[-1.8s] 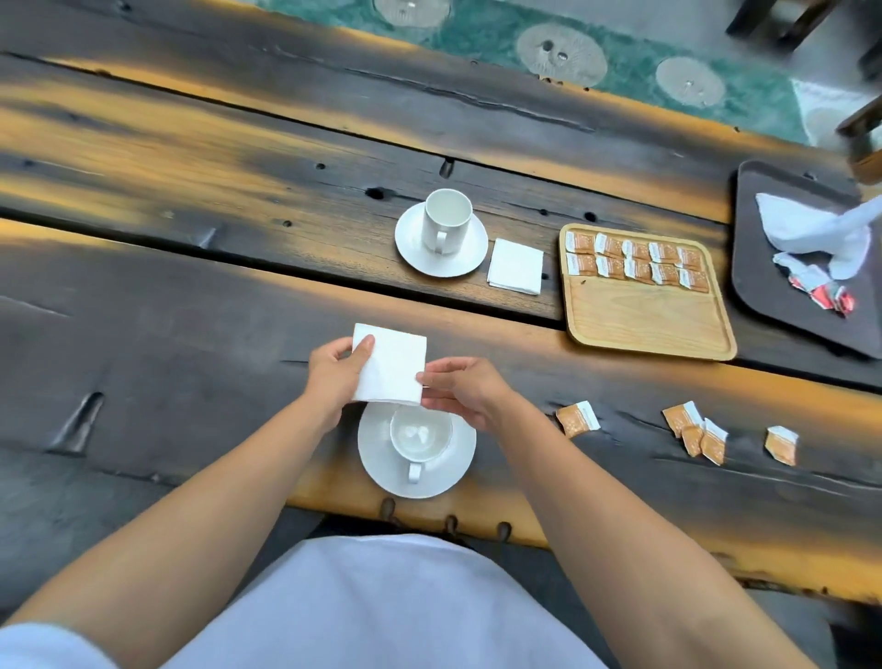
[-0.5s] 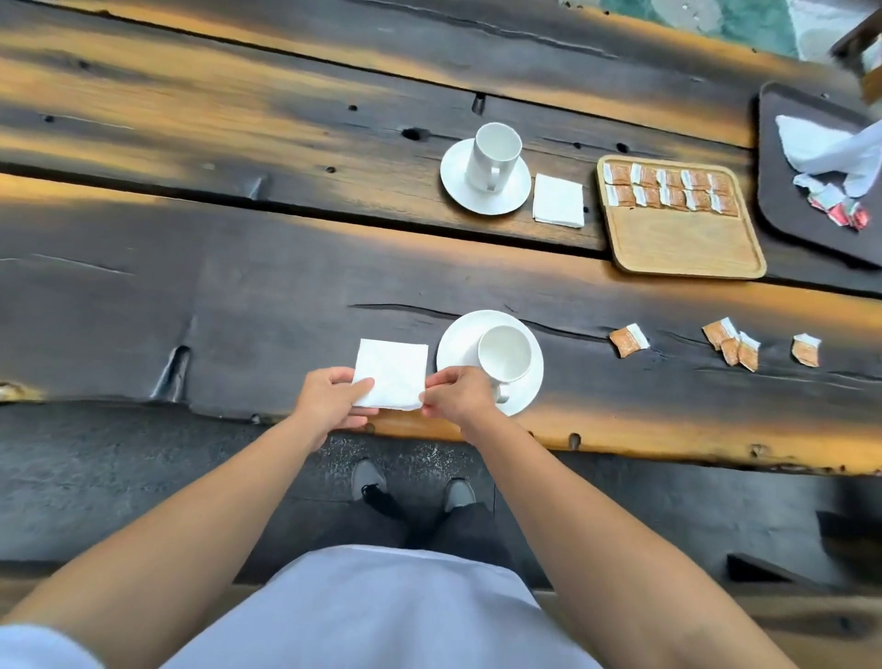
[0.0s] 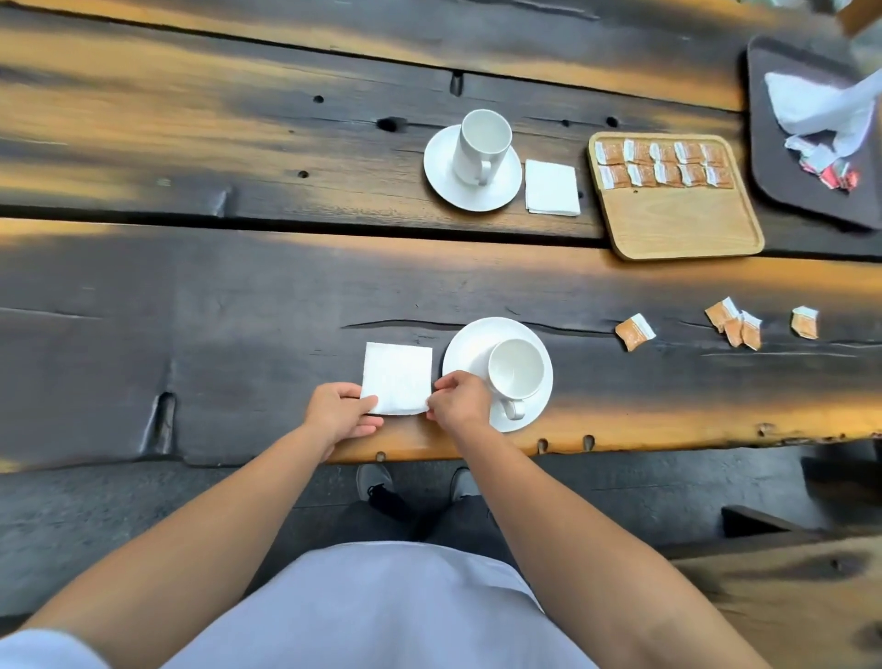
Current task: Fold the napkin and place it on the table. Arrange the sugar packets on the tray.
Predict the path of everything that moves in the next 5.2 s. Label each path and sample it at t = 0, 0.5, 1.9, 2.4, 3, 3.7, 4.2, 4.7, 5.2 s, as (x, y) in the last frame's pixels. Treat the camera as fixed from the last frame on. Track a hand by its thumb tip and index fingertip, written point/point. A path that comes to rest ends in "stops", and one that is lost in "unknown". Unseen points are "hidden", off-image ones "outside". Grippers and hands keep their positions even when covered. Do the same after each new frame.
brown and white sugar packet: (634, 331) (634, 331) (634, 331) (647, 331) (619, 335) (724, 355) (688, 358) hidden hidden
brown and white sugar packet: (751, 330) (751, 330) (751, 330) (751, 330) (751, 330) (750, 331) (751, 331) (740, 356) (726, 359)
left hand: (374, 398)/(370, 395) (375, 404)/(369, 405) (684, 436)/(668, 428) (670, 335)/(659, 328) (651, 349)/(628, 331) (767, 341)/(773, 337) (724, 312)/(733, 337) (719, 312)/(753, 345) (708, 323)/(763, 350)
right hand: (436, 405)/(432, 392) (445, 405)/(439, 395) (756, 458)/(743, 452) (749, 398)/(737, 395) (768, 359)/(756, 360) (763, 333)/(761, 322) (766, 324)/(760, 325) (747, 344)/(756, 343) (752, 314)/(749, 315)

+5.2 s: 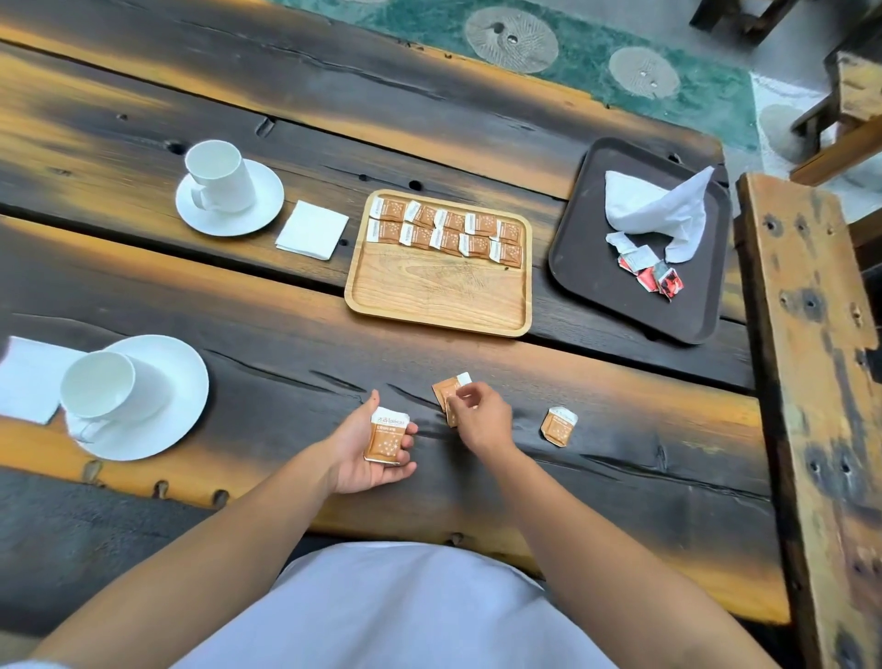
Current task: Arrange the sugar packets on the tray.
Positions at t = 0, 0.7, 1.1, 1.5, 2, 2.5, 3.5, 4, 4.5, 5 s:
brown and white sugar packet: (386, 436) (378, 435) (379, 438) (367, 426) hidden hidden hidden hidden hidden hidden
brown and white sugar packet: (453, 412) (461, 412) (463, 414) (441, 423) (386, 449) (394, 451) (407, 432) (403, 427) (394, 422) (384, 457)
brown and white sugar packet: (451, 388) (451, 388) (451, 388) (451, 388) (451, 388) (451, 388) (446, 394) (449, 391) (450, 385) (393, 424)
left hand: (378, 390)/(416, 433) (372, 388)/(408, 430) (374, 391)/(411, 434) (351, 382)/(397, 418) (377, 394)/(418, 447) (393, 391)/(428, 451) (411, 378)/(433, 433) (405, 376)/(427, 425) (389, 370)/(420, 418) (384, 381)/(422, 436)
right hand: (451, 395)/(455, 396) (478, 409)/(480, 405) (476, 408)/(479, 405) (451, 405)/(452, 404) (381, 424)/(387, 422) (387, 427)/(401, 418) (443, 384)/(445, 382) (446, 400)/(469, 377) (458, 372)/(454, 369) (397, 406)/(397, 411)

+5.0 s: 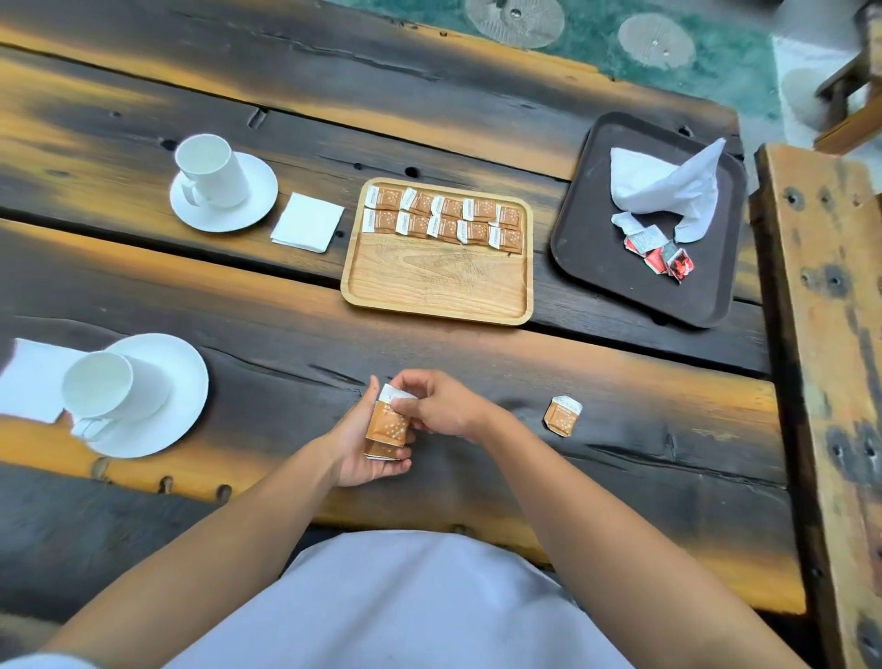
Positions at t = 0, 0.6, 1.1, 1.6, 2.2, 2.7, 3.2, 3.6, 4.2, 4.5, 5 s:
brown and white sugar packet: (390, 418) (386, 442) (413, 426) (454, 411) (444, 407) hidden hidden hidden hidden hidden hidden
brown and white sugar packet: (562, 415) (562, 415) (562, 415) (559, 410) (513, 412) (429, 425) (410, 432) (421, 427) (415, 398) (394, 361) (383, 295)
left hand: (379, 374)/(419, 430) (382, 381)/(418, 430) (410, 376)/(441, 429) (450, 368)/(476, 420) (440, 364)/(467, 413) (424, 368)/(457, 418) (420, 368)/(441, 431) (440, 415)/(456, 439) (421, 424)/(443, 417) (409, 379)/(423, 375) (382, 312)/(398, 290)
right hand: (392, 400)/(391, 405) (388, 423)/(384, 420) (449, 401)/(454, 398) (560, 410)/(559, 390) (511, 391)/(511, 403) (429, 400)/(427, 408) (408, 404)/(423, 402) (423, 404)/(424, 407) (413, 380)/(415, 381) (392, 339)/(405, 338) (382, 301)/(392, 297)

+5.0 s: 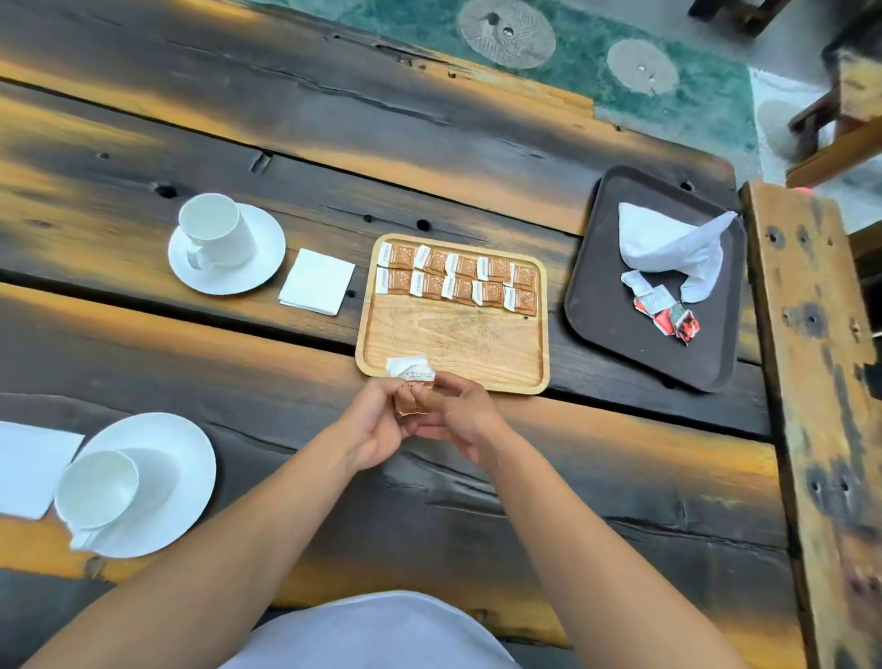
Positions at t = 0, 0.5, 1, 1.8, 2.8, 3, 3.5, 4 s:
brown and white sugar packet: hidden (396, 309) (381, 304) (372, 306) (391, 309) (391, 309) (391, 309) hidden
brown and white sugar packet: hidden hidden (404, 333) (426, 337) (465, 342) stops
brown and white sugar packet: hidden hidden (420, 326) (464, 337) (501, 336) stops
brown and white sugar packet: (411, 385) (432, 324) (436, 318) (477, 325) (518, 322) (524, 319) (529, 336) (520, 336)
left hand: (412, 405)/(427, 380) (408, 336)/(410, 327) (386, 323)/(385, 308) (423, 350)/(418, 323) (475, 352)/(474, 331) (458, 351)/(453, 314) (427, 349)/(432, 316) (421, 356)/(406, 316)
right hand: (410, 391)/(416, 379) (432, 341)/(432, 330) (432, 336)/(428, 321) (474, 338)/(477, 327) (511, 333)/(513, 329) (519, 330)/(522, 332) (534, 333)/(521, 333) (518, 354)/(519, 334)

